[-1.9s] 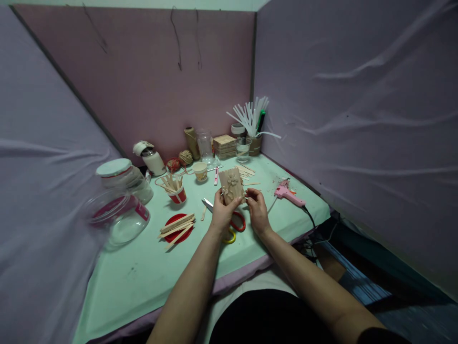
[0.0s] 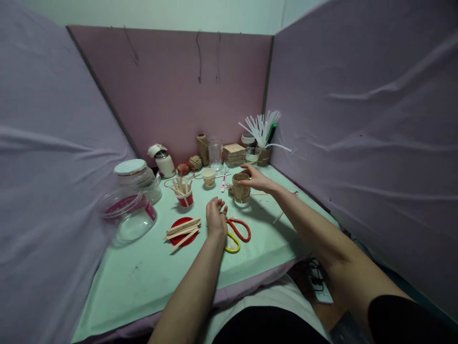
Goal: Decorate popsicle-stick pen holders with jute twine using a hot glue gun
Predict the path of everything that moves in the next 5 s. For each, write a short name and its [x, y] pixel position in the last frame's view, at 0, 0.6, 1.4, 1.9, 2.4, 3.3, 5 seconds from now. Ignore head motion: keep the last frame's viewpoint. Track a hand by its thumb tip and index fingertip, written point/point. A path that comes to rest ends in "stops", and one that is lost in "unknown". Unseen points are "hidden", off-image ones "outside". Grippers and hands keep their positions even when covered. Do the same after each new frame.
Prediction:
popsicle-stick pen holder with twine: [241, 188] [247, 187] [241, 197] [233, 193] [227, 192] [208, 185] [197, 186]
left hand: [217, 198]/[216, 198] [221, 199]/[217, 200] [244, 202]/[240, 195] [239, 200]/[231, 191] [240, 201]/[220, 189] [209, 190]/[206, 186] [187, 193]/[199, 184]
right hand: [236, 183]/[239, 167] [240, 171]/[248, 166] [236, 177]/[235, 179] [246, 182]/[232, 191] [243, 197]/[243, 195] [259, 196]/[258, 196] unknown

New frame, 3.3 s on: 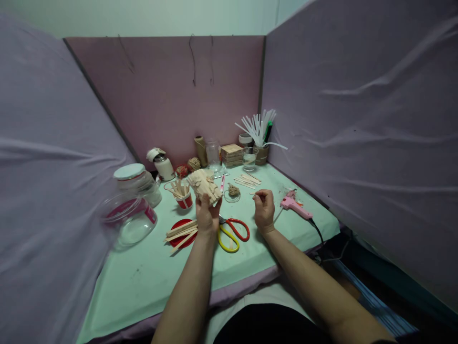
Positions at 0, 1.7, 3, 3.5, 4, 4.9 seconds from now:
popsicle-stick pen holder with twine: [205, 186] [194, 188] [223, 190] [224, 194] stops
left hand: [206, 191]/[203, 188] [183, 195]/[196, 186] [233, 205]/[217, 182] [232, 210]/[215, 182] [200, 201]/[206, 205] [200, 202]/[203, 204]

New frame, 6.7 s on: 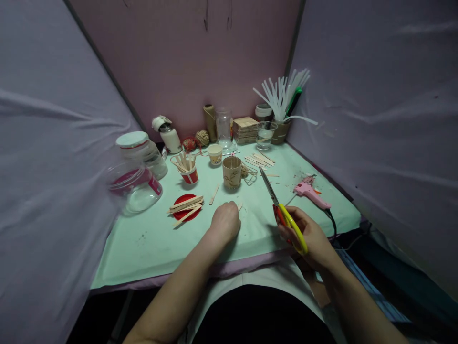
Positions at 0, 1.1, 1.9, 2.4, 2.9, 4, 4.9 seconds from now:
red and yellow scissors: [281, 210] [263, 202] [264, 200] [270, 226] [260, 230] stops
wooden popsicle stick: [240, 209] [233, 209] [241, 214] [236, 208] [242, 215] [243, 226] [243, 226]
left hand: [230, 217]/[235, 214] [243, 205]/[236, 211] [248, 212]/[246, 219] [240, 203]/[242, 208] [244, 209]/[246, 216] [243, 211]/[243, 223] [245, 210]/[242, 221]
right hand: [273, 228]/[278, 212] [248, 207]/[262, 201] [252, 208]/[264, 197] [258, 239]/[273, 231] [250, 246]/[267, 236] [250, 248]/[265, 239] [251, 237]/[266, 241]

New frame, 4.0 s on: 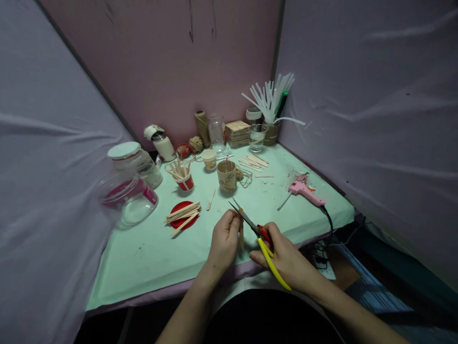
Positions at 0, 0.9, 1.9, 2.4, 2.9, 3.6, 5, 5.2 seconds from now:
red and yellow scissors: [258, 234] [258, 234] [262, 233] [292, 206] [292, 207] [277, 219] [268, 210] [265, 227]
wooden popsicle stick: [241, 230] [241, 230] [237, 232] [221, 228] [221, 219] stops
wooden popsicle stick: [210, 200] [210, 200] [210, 200] [210, 200] [210, 200] [216, 191] [245, 239] [240, 231]
left hand: [239, 215]/[241, 227] [242, 214]/[240, 225] [238, 212]/[237, 221] [224, 207]/[224, 215] [191, 189]/[196, 190] [209, 198]/[213, 193] [256, 225]/[247, 220] [245, 216]/[240, 215]
right hand: [250, 252]/[264, 241] [250, 240]/[265, 243] [249, 235]/[267, 244] [283, 202]/[289, 217] [284, 205]/[286, 221] [268, 221]/[274, 233] [253, 215]/[266, 217] [256, 238]/[268, 235]

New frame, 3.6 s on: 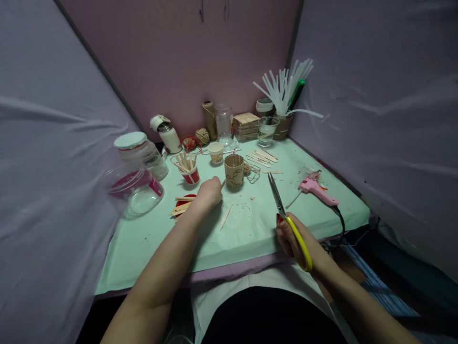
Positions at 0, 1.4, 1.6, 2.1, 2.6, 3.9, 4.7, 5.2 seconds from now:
red and yellow scissors: [285, 217] [278, 207] [274, 224] [266, 235] [267, 236] [280, 215] [278, 163] [280, 161]
wooden popsicle stick: [222, 185] [253, 236] [248, 228] [248, 233] [250, 234] [226, 196] [212, 202] [212, 202]
left hand: [215, 192]/[218, 187] [264, 222]/[254, 217] [253, 212]/[247, 210] [253, 213]/[248, 214] [256, 218]/[250, 220] [227, 196]/[230, 195] [248, 197]/[250, 201] [247, 198]/[253, 203]
right hand: [277, 219]/[282, 231] [261, 212]/[274, 214] [263, 235]/[276, 233] [260, 253]/[270, 241] [260, 257]/[272, 244] [273, 223]/[287, 227] [280, 165]/[279, 160] [282, 140]/[285, 136]

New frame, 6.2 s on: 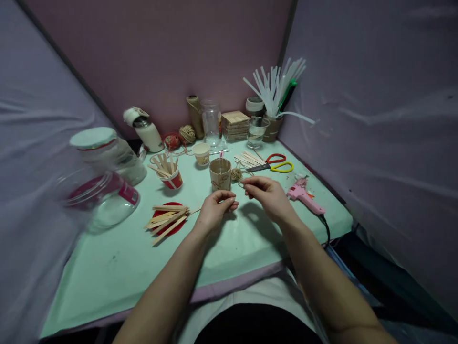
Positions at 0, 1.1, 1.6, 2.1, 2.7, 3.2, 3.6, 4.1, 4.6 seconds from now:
small cut popsicle-stick tip: [242, 183] [233, 202] stops
right hand: [245, 186]/[241, 183] [233, 202]/[232, 199] [232, 203]/[229, 201] [232, 201]/[234, 194] [234, 200]/[234, 201] stops

